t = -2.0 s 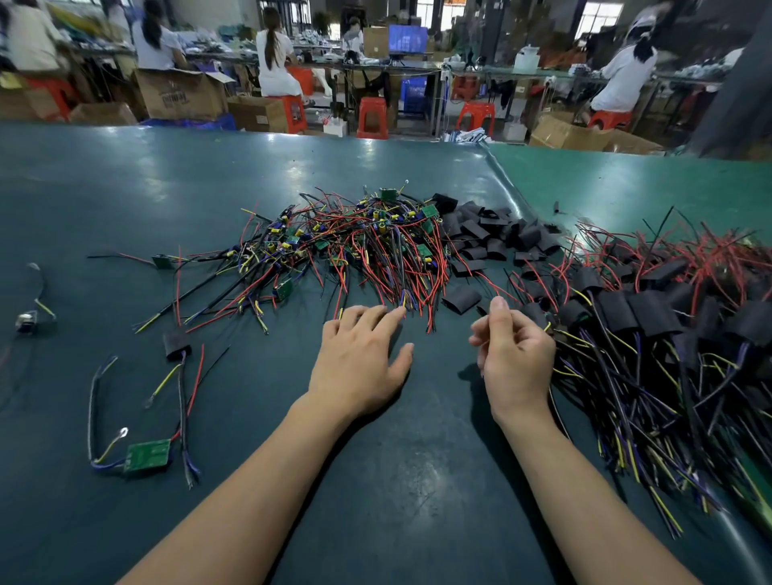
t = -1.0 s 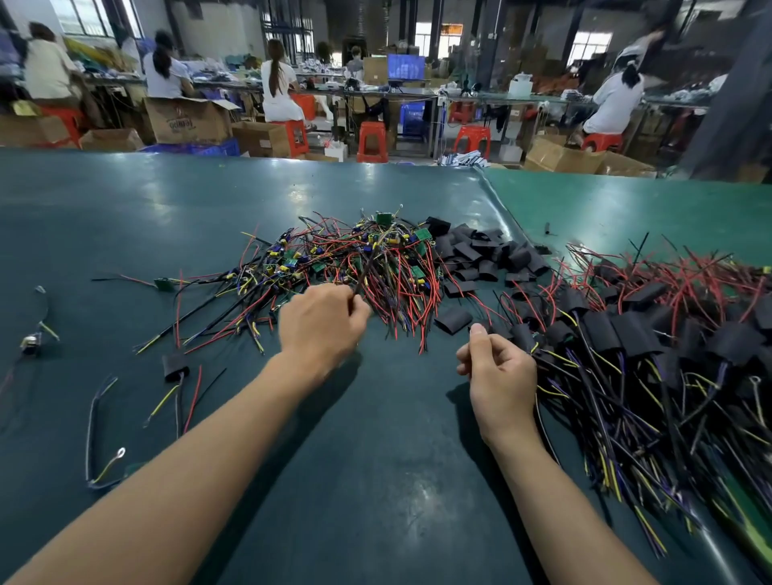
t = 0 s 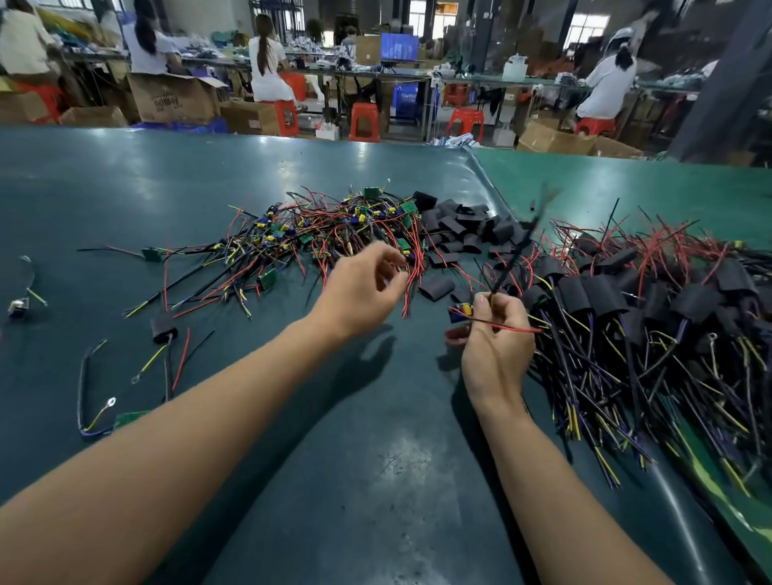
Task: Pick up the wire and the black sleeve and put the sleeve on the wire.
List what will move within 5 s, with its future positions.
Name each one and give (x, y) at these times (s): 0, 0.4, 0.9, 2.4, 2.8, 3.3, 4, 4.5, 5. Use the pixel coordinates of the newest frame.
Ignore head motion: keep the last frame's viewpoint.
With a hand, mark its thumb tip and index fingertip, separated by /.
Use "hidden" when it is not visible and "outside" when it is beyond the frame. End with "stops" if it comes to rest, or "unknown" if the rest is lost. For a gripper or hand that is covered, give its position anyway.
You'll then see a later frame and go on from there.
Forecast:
wire harness with small circuit board: (464, 312) (477, 310) (472, 308) (437, 319) (435, 322) (422, 320) (416, 327) (402, 325) (398, 322)
black sleeve: (435, 287) (454, 306) (384, 336) (383, 322) (384, 316) (383, 333) (390, 335) (381, 329) (378, 327)
left hand: (404, 273)/(403, 265) (454, 306)/(443, 300) (387, 348)/(401, 317) (391, 335)/(364, 287) (392, 331)/(347, 289) (390, 342)/(386, 311) (397, 352)/(398, 318) (389, 341)/(393, 313) (389, 339)/(396, 305)
right hand: (485, 294)/(481, 300) (494, 299)/(490, 296) (451, 305)/(463, 289) (434, 302)/(435, 302) (439, 297)/(436, 310) (429, 294)/(423, 309) (415, 300)/(427, 313) (402, 317)/(419, 322) (399, 319)/(408, 322)

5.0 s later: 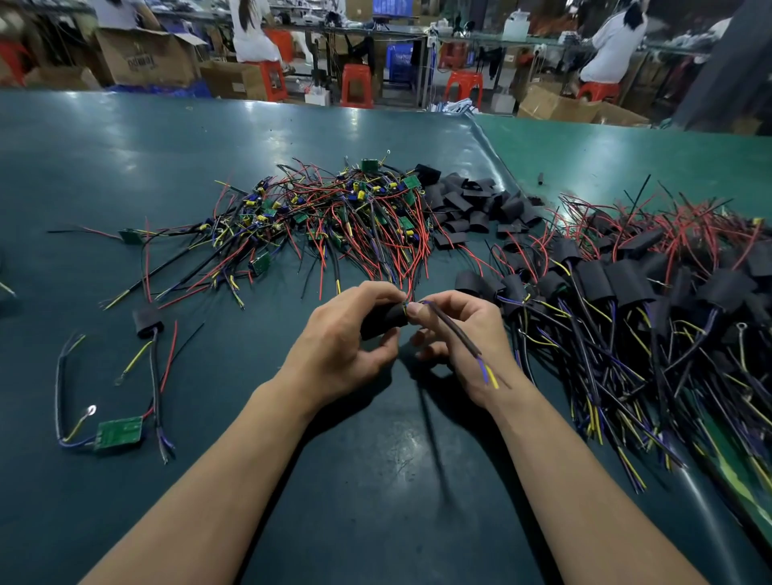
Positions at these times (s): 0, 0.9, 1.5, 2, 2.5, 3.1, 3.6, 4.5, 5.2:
wire harness with small circuit board: (404, 311) (397, 315) (415, 295) hidden hidden hidden hidden hidden hidden
black sleeve: (384, 318) (381, 322) (406, 294) hidden hidden hidden hidden hidden hidden
wire harness with small circuit board: hidden hidden hidden hidden hidden (359, 241) (432, 288) (560, 287) (493, 281)
black sleeve: (472, 283) (472, 283) (472, 283) (472, 283) (472, 283) (472, 283) hidden hidden (380, 331)
left hand: (395, 331)/(402, 294) (389, 330)/(402, 277) (381, 301)/(388, 273) (357, 285)/(358, 261) (386, 316)/(382, 288) (371, 279)/(369, 271) (431, 331)/(438, 323) (445, 320)/(441, 297) (378, 339)/(389, 325)
right hand: (405, 309)/(415, 312) (395, 312)/(397, 314) (403, 306)/(398, 301) (492, 269)/(485, 259) (432, 294)/(422, 288) (423, 295)/(414, 297) (410, 299)/(415, 280) (545, 275)/(568, 268) (468, 266)/(475, 255)

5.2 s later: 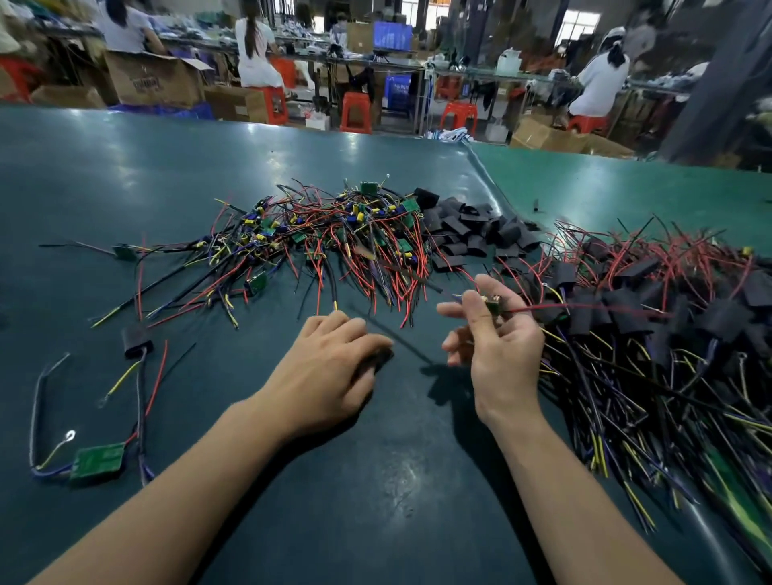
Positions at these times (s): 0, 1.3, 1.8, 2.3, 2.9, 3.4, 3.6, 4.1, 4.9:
wire harness with small circuit board: (495, 306) (505, 285) (507, 292) (482, 299) (469, 305) stops
black sleeve: (379, 356) (352, 343) (350, 332) (348, 324) (344, 345) (354, 343) (342, 339) (344, 346) (339, 322)
left hand: (376, 363)/(388, 348) (365, 350)/(366, 322) (363, 341)/(354, 294) (360, 331)/(344, 284) (338, 313)/(336, 294) (364, 348)/(359, 327) (359, 350)/(361, 333) (369, 352)/(371, 337) (349, 339)/(346, 309)
right hand: (469, 290)/(475, 280) (492, 285)/(500, 278) (479, 289)/(501, 277) (453, 298)/(473, 283) (439, 306)/(457, 290) (445, 306)/(458, 290) (442, 306)/(458, 291) (443, 308)/(458, 292) (447, 312)/(456, 296)

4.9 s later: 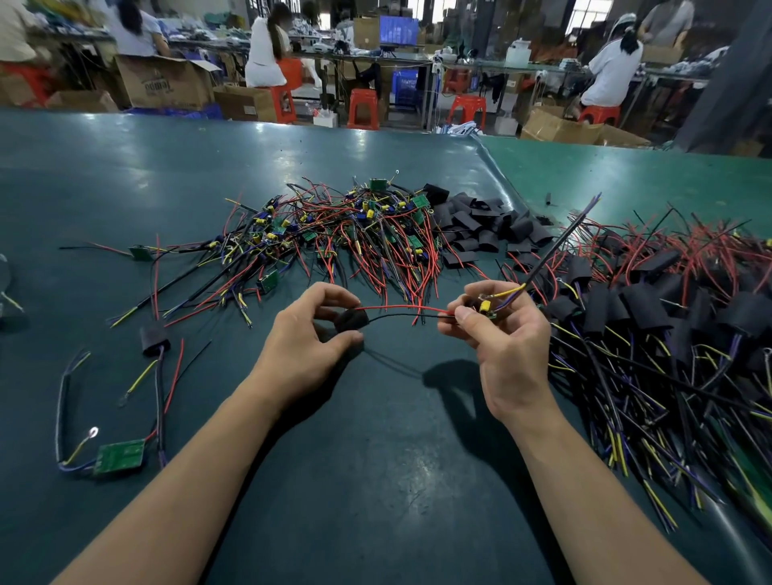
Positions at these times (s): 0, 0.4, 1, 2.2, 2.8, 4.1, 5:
wire harness with small circuit board: (484, 306) (487, 307) (482, 310) (416, 322) (419, 324) hidden hidden
black sleeve: (351, 320) (347, 311) (351, 310) (390, 326) (407, 325) hidden hidden
left hand: (361, 337)/(357, 307) (357, 325)/(348, 292) (359, 327)/(356, 294) (388, 339)/(391, 330) (402, 341)/(403, 331) (384, 319)/(382, 318) (398, 267)/(386, 280)
right hand: (459, 309)/(468, 292) (459, 309)/(471, 296) (455, 311)/(467, 302) (424, 330)/(424, 317) (426, 332)/(427, 317) (568, 282)/(548, 281) (461, 306)/(459, 317)

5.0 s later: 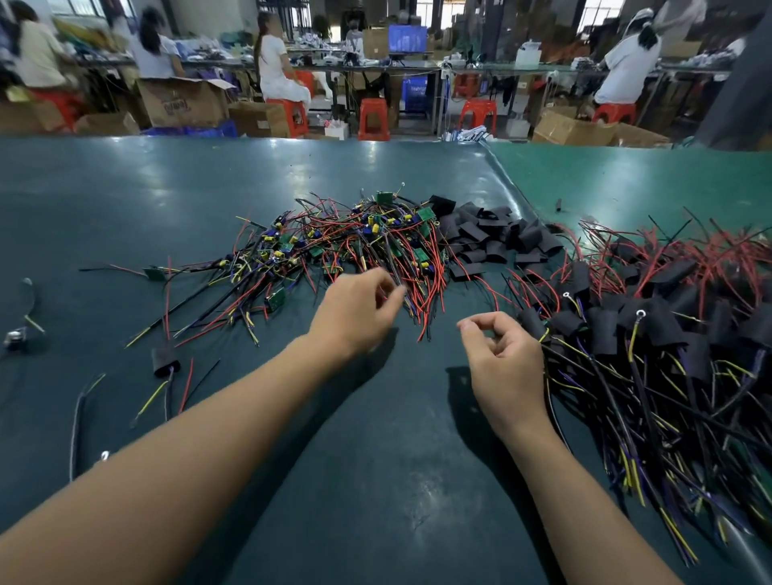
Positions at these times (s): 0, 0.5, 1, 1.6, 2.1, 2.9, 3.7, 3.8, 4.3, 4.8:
wire harness with small circuit board: hidden (391, 240) (463, 312) (536, 307) (531, 308) (532, 311) (532, 335) (535, 339) (518, 342) (509, 345)
black sleeve: (466, 269) (466, 269) (466, 269) hidden hidden (347, 312) (371, 352) (368, 352) (371, 344) (375, 345)
left hand: (403, 283)/(391, 297) (397, 255)/(392, 268) (480, 321)/(457, 355) (471, 283)/(471, 282) (473, 288)/(459, 280) (355, 322)/(350, 292) (380, 362)/(383, 323) stops
right hand: (467, 323)/(464, 335) (465, 326)/(463, 339) (466, 321)/(463, 303) (560, 311)/(554, 302) (548, 304)/(548, 301) (515, 307)/(530, 290) (493, 329)/(510, 319) (497, 332)/(513, 321) (480, 339)/(492, 329) (469, 345)/(481, 336)

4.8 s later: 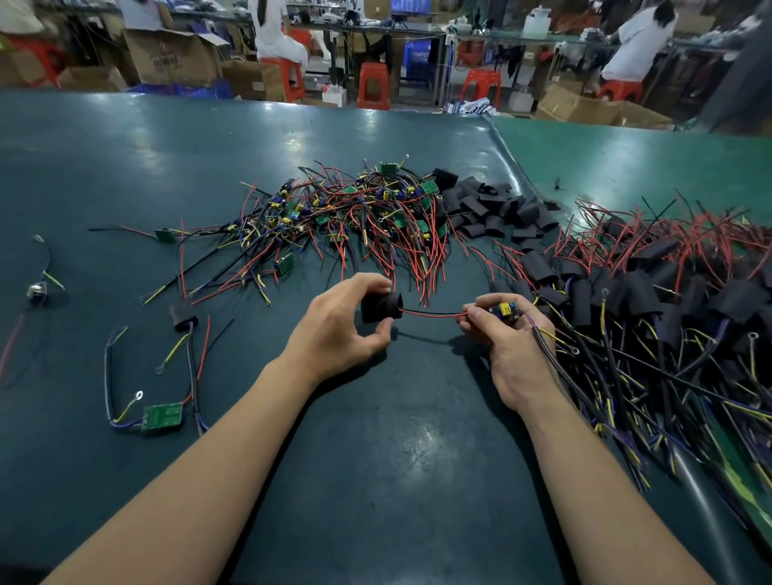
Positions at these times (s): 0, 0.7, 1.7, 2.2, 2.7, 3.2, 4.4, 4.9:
wire harness with small circuit board: (503, 310) (464, 311) (430, 313) (427, 312) (432, 321) (430, 319) hidden hidden
black sleeve: (381, 306) (414, 319) (411, 322) (412, 317) (419, 324) (419, 322) hidden hidden
left hand: (387, 322)/(386, 283) (419, 334)/(421, 301) (419, 333)/(415, 315) (423, 326)/(415, 316) (425, 336)/(418, 323) (425, 332)/(419, 316) (416, 311)/(406, 302) (407, 310)/(403, 307)
right hand: (466, 310)/(478, 301) (445, 311)/(434, 311) (439, 322)/(437, 304) (441, 309)/(423, 299) (453, 302)/(441, 314) (449, 305)/(441, 312) (608, 292)/(567, 276) (582, 279)/(551, 276)

